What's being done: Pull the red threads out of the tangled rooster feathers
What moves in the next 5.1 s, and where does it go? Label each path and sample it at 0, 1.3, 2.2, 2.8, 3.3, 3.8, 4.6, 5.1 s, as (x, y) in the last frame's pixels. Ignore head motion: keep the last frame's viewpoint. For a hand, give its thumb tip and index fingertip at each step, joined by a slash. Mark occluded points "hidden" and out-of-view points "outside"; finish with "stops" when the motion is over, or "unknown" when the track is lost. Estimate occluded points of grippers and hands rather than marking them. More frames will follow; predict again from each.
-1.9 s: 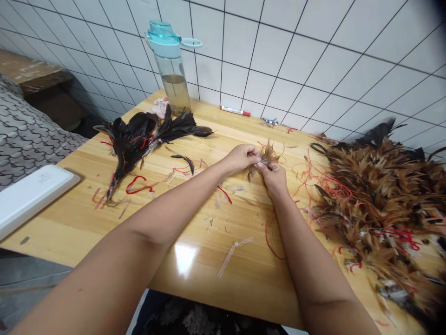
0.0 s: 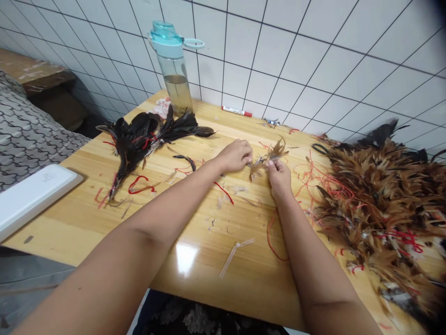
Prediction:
left hand: (249, 158)/(251, 159) (254, 156)/(253, 154) (261, 159)/(260, 159) (260, 163)/(262, 159) (255, 155)/(257, 154) (256, 159)/(257, 162) (252, 150)/(258, 150) (246, 158)/(248, 160)

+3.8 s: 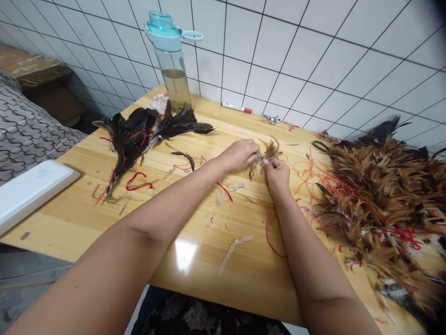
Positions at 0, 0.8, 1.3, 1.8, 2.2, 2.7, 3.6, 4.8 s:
left hand: (256, 155)/(257, 159) (252, 147)/(257, 147) (246, 155)/(248, 157) (247, 159)/(249, 160) (247, 161)/(248, 163) (253, 162)/(257, 162) (259, 153)/(257, 151) (261, 157)/(263, 154)

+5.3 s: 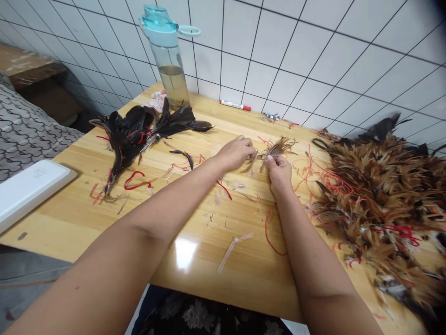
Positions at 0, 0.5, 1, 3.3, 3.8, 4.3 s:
small bunch of brown rooster feathers: (278, 149) (274, 149) (269, 150) hidden hidden (288, 143)
left hand: (250, 157)/(253, 159) (260, 149)/(257, 146) (261, 153)/(259, 150) (251, 155)/(256, 149) (251, 146)/(251, 148) (248, 154)/(248, 156)

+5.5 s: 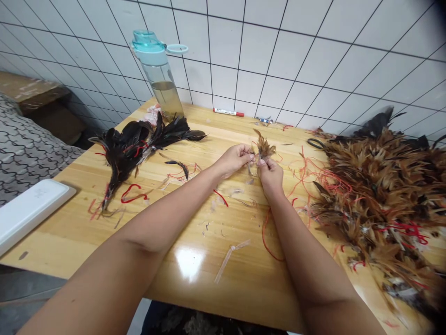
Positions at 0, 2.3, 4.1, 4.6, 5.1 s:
small bunch of brown rooster feathers: (264, 149) (262, 151) (280, 146) (276, 147) (263, 151)
left hand: (257, 158)/(252, 157) (255, 157)/(251, 155) (250, 176)/(258, 180) (252, 154)/(252, 153) (258, 157)/(252, 156)
right hand: (261, 160)/(257, 165) (255, 161)/(253, 165) (270, 156)/(268, 161) (268, 157)/(264, 161) (258, 161)/(257, 166)

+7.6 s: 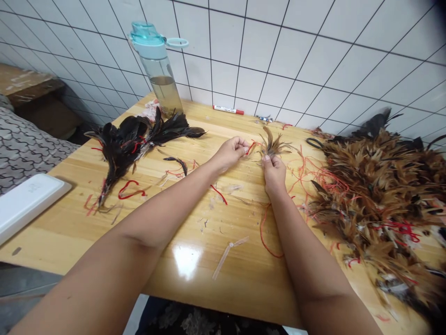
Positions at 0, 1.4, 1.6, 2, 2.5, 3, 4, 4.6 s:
small bunch of brown rooster feathers: (272, 147) hidden (279, 146) (265, 148) (260, 148) (262, 148) (252, 143) (257, 147)
short red thread scrap: (252, 146) (229, 141) stops
left hand: (248, 150)/(248, 148) (241, 160)/(245, 163) (246, 148)/(247, 150) (254, 154)/(253, 153) (254, 157)/(252, 155) (256, 157)/(255, 153) (254, 154)/(248, 157) (259, 160)/(254, 159)

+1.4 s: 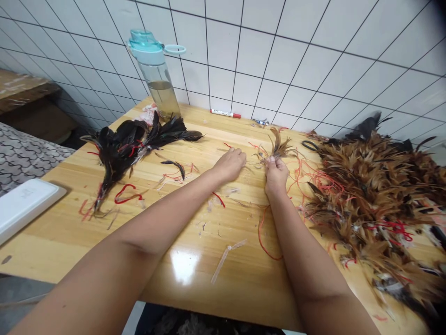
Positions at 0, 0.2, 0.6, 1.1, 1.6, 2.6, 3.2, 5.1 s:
small bunch of brown rooster feathers: hidden (276, 149) (262, 151) (257, 151) (259, 151) (249, 146) (254, 150) (268, 146)
left hand: (239, 163)/(243, 166) (243, 152)/(244, 153) (252, 157)/(251, 156) (252, 160)/(249, 158) (254, 160)/(252, 156) (251, 157)/(245, 160) (256, 163)/(252, 162) (237, 158)/(244, 157)

